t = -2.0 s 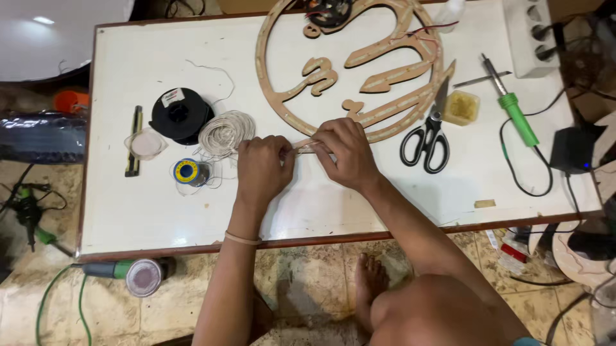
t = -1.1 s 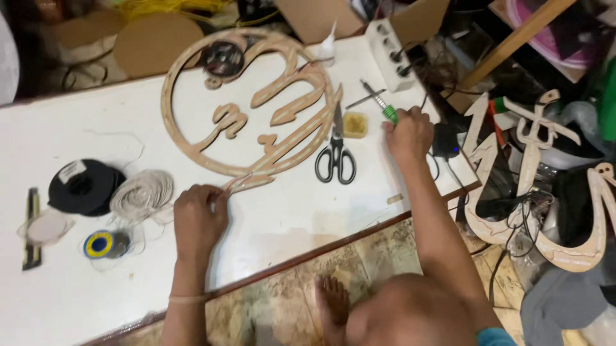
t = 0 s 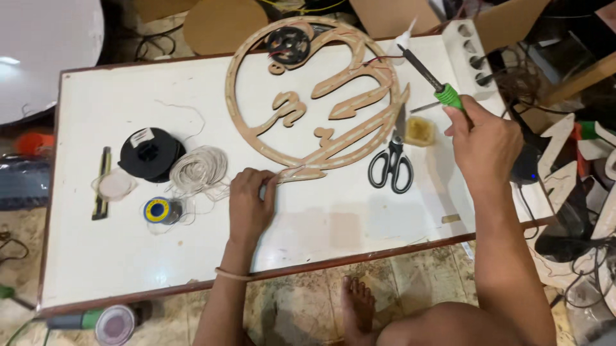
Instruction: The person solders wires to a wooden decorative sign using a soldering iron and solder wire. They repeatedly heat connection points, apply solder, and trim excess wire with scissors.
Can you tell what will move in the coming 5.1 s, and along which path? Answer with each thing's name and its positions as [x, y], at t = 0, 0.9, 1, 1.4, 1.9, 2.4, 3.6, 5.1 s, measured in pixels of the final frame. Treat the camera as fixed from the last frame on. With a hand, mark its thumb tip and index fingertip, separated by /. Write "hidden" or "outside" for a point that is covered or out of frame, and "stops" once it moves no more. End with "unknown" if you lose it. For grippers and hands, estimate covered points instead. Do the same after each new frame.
green-handled soldering iron: [449, 96] [390, 140] [387, 140] [395, 139] [351, 159] [343, 169] [337, 183] [328, 193]
left hand: [275, 178]/[275, 177] [270, 180]/[272, 179] [271, 180]/[271, 176] [274, 179]/[271, 180] [287, 191]/[283, 193] [273, 180]/[270, 175] stops
right hand: [447, 105]/[453, 103] [414, 130]/[419, 121] [414, 136]/[420, 128] [423, 133]/[420, 138] [373, 157]/[372, 156] [365, 166]/[363, 166] [358, 182]/[360, 182] [346, 193]/[348, 190]

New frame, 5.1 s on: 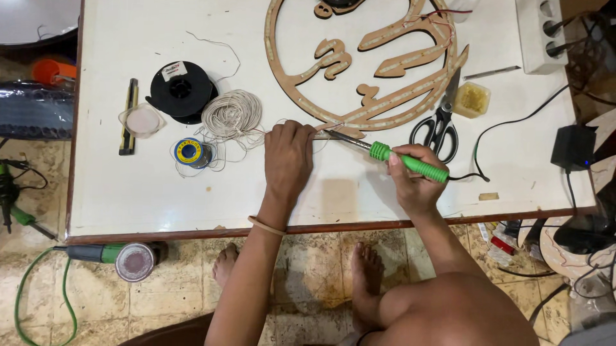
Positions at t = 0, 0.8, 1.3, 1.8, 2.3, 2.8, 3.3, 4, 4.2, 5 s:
right hand: [393, 156]/[394, 153] [387, 156]/[388, 154] [386, 157]/[387, 155] [382, 159]/[384, 156] [383, 159]/[385, 157] stops

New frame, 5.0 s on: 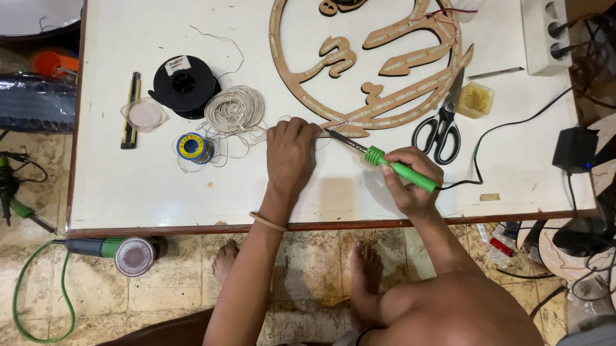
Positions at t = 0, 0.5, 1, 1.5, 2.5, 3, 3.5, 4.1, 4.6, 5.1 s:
green-handled soldering iron: [375, 156] [379, 154] [417, 136] [414, 137] [409, 138] [396, 146] [381, 155] stops
right hand: [385, 161]/[386, 159] [388, 161]/[389, 158] [430, 144]/[431, 140] [426, 144]/[428, 138] [422, 145]/[423, 140] [410, 155]/[410, 149] [393, 162]/[395, 158] stops

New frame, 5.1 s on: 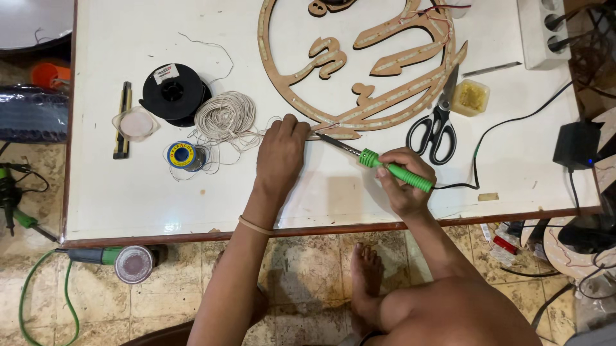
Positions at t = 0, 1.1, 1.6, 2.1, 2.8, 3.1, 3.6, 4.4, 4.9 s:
green-handled soldering iron: [370, 159] [371, 157] [380, 153] [405, 144] [424, 137] [480, 118] [550, 96] [513, 86] [508, 88]
left hand: [309, 131]/[304, 132] [306, 132]/[305, 133] [308, 131]/[305, 132] [309, 129]/[304, 130] [290, 133]/[293, 131] [285, 138]/[290, 133] [294, 136]/[295, 133] [301, 135]/[301, 138] [300, 138]/[302, 137]
right hand: [381, 165]/[382, 161] [383, 165]/[383, 160] [392, 163]/[392, 159] [416, 155]/[418, 150] [437, 148]/[439, 141] [496, 132]/[494, 126] [573, 108]/[556, 107] [543, 96]/[515, 99] [531, 106]/[495, 100]

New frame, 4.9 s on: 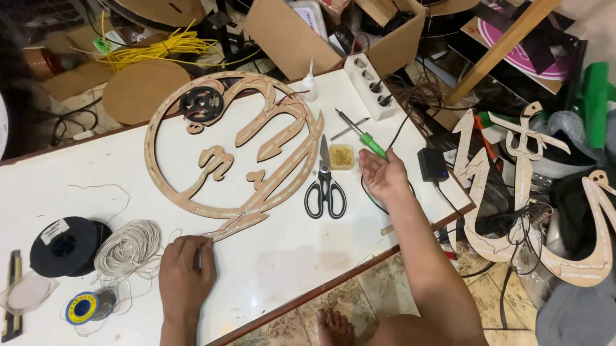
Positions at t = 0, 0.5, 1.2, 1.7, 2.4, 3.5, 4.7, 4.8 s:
thin red and white wire: [223, 229] [223, 229] [206, 239] [206, 239] [204, 238] [203, 241] [199, 238] [198, 238]
right hand: [389, 148]/[363, 152] [336, 174]/[338, 168] [210, 245]/[209, 243] stops

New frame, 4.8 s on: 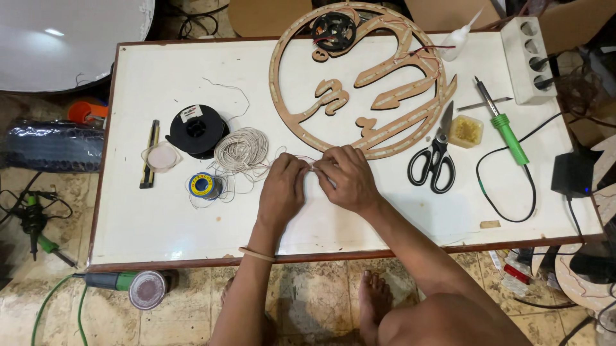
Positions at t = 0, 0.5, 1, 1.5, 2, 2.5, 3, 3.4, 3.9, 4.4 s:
left hand: [306, 167]/[307, 168] [306, 167]/[307, 168] [306, 167]/[307, 168] [308, 169]/[307, 169] [301, 162]/[299, 153] [306, 164]/[305, 166] [307, 165]/[309, 168] [308, 164]/[311, 167] stops

